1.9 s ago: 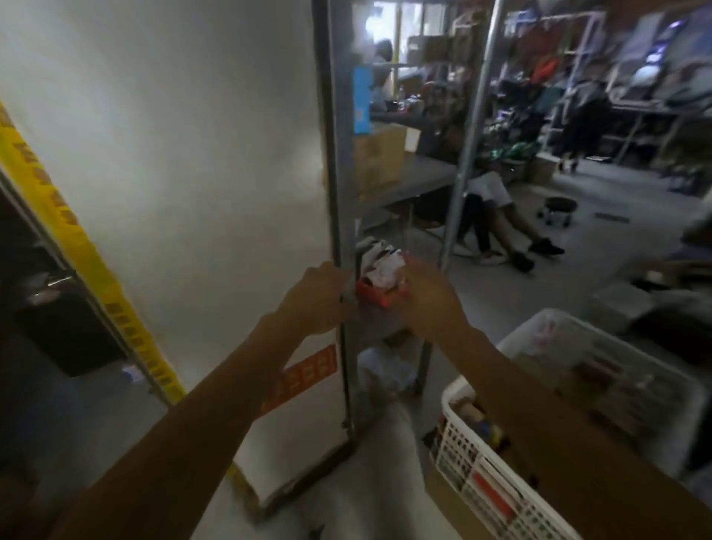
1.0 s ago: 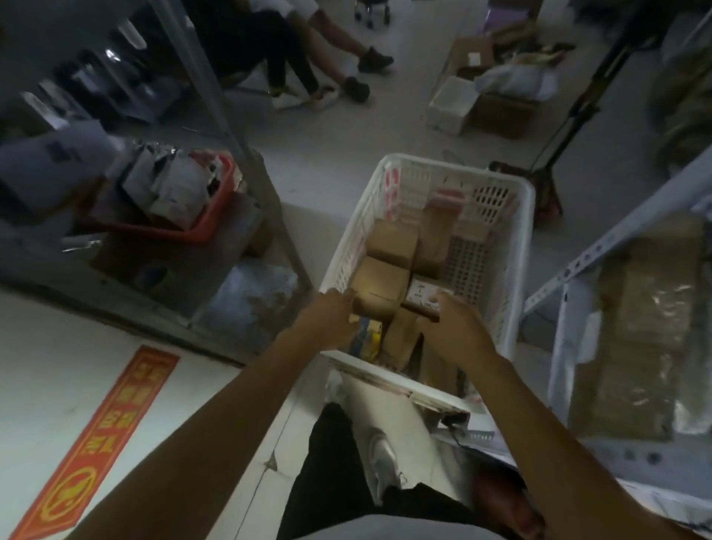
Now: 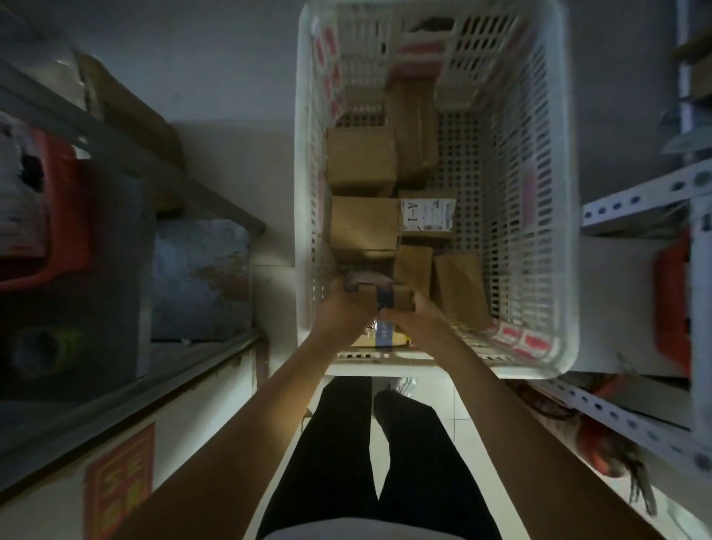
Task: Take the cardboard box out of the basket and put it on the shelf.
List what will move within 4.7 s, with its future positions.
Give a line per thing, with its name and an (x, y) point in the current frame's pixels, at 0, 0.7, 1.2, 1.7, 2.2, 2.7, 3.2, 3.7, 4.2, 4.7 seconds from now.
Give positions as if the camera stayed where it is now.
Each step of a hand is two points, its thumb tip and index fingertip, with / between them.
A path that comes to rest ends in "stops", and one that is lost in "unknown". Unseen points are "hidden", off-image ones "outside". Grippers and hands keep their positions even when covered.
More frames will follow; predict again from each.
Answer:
blue checkered cardboard box: (378, 312) (470, 416) outside outside hidden hidden hidden hidden hidden hidden
left hand: (382, 298)/(381, 290) (470, 455)/(438, 394) outside/(660, 521) outside unknown
right hand: (380, 313)/(389, 297) (494, 445)/(512, 391) outside outside unknown

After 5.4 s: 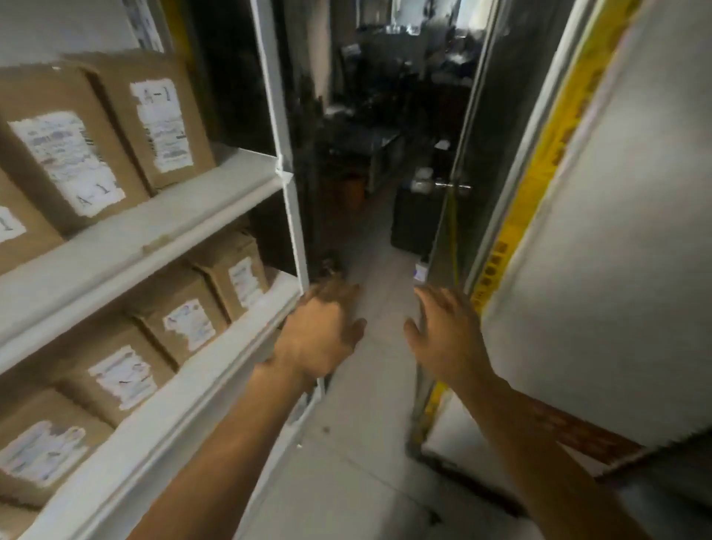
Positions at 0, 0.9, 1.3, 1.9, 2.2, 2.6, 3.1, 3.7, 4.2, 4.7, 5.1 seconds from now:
left hand: (359, 321)/(358, 290) outside outside outside outside outside outside outside outside outside outside
right hand: (405, 321)/(417, 293) outside outside outside outside outside outside outside outside outside outside

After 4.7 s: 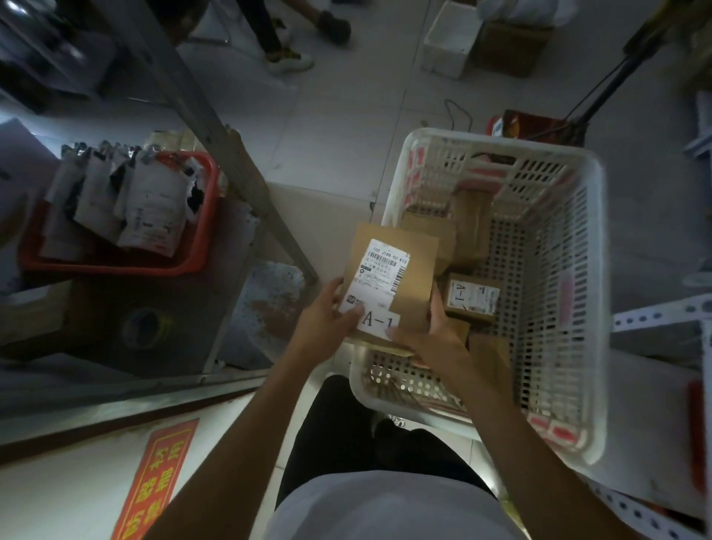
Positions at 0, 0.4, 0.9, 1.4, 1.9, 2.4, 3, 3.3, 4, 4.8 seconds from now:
wide brown cardboard box: (388, 287) (443, 291) outside hidden hidden hidden hidden hidden hidden hidden
left hand: (360, 307)/(351, 282) (399, 320)/(407, 285) outside/(575, 487) unknown
right hand: (386, 332)/(425, 281) (423, 343)/(471, 312) outside unknown

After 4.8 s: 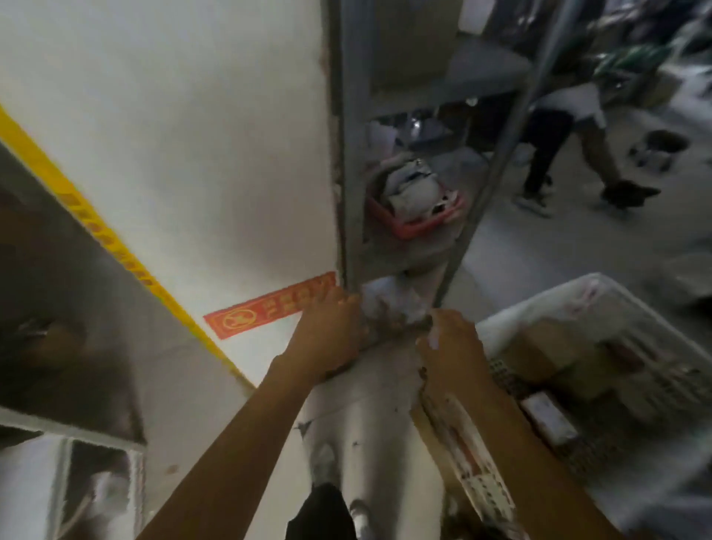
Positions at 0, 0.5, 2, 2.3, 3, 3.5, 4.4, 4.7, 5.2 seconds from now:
small brown cardboard box: (550, 419) (550, 419) (553, 425) (576, 431) (666, 367) (602, 350) hidden hidden hidden
left hand: (365, 328)/(361, 297) (478, 317)/(488, 298) (550, 411)/(570, 405) (560, 408)/(576, 406) (631, 349)/(662, 330) (563, 326)/(608, 316) unknown
right hand: (417, 340)/(427, 312) (523, 357)/(538, 350) (533, 409)/(540, 435) (562, 417)/(581, 437) (641, 375)/(675, 379) (568, 339)/(612, 362) unknown

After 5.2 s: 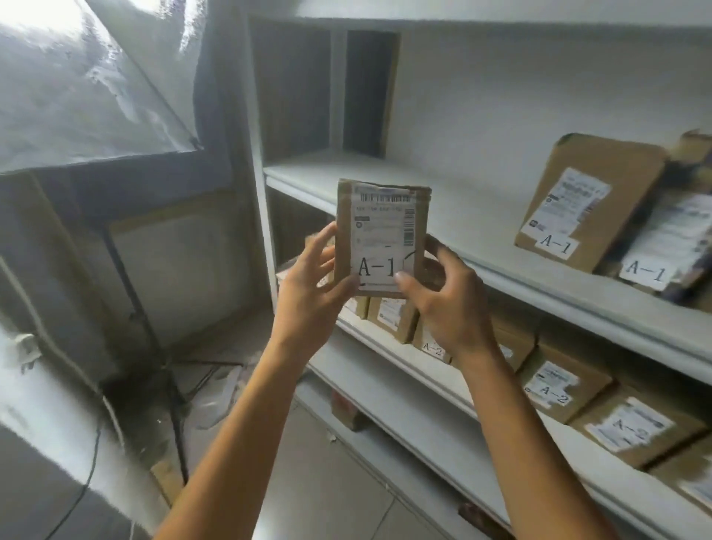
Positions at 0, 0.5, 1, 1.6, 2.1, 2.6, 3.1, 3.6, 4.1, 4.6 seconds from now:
small brown cardboard box: (380, 238) (482, 201) (510, 207) (512, 219) (512, 219) hidden hidden hidden hidden hidden
left hand: (359, 277)/(340, 223) (448, 218)/(448, 180) (465, 217)/(471, 187) (532, 243)/(557, 228) outside unknown
right hand: (396, 271)/(405, 245) (482, 224)/(496, 204) (483, 229)/(519, 206) (569, 261)/(617, 241) outside unknown

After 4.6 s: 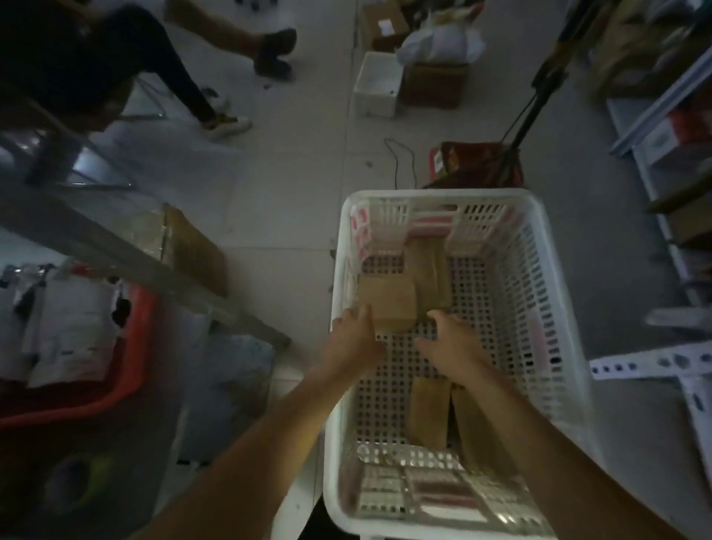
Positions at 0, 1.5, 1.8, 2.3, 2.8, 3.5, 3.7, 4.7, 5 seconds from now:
brown cardboard box with tilted A-1 sticker: (387, 301) (425, 362) (452, 414) (448, 510) (462, 533) outside outside hidden hidden
left hand: (377, 341)/(370, 304) (420, 399)/(390, 358) (446, 498)/(412, 407) outside/(425, 468) outside/(477, 468) outside/(408, 539) outside unknown
right hand: (412, 333)/(427, 311) (442, 405)/(469, 379) (465, 514)/(506, 463) outside outside outside outside unknown

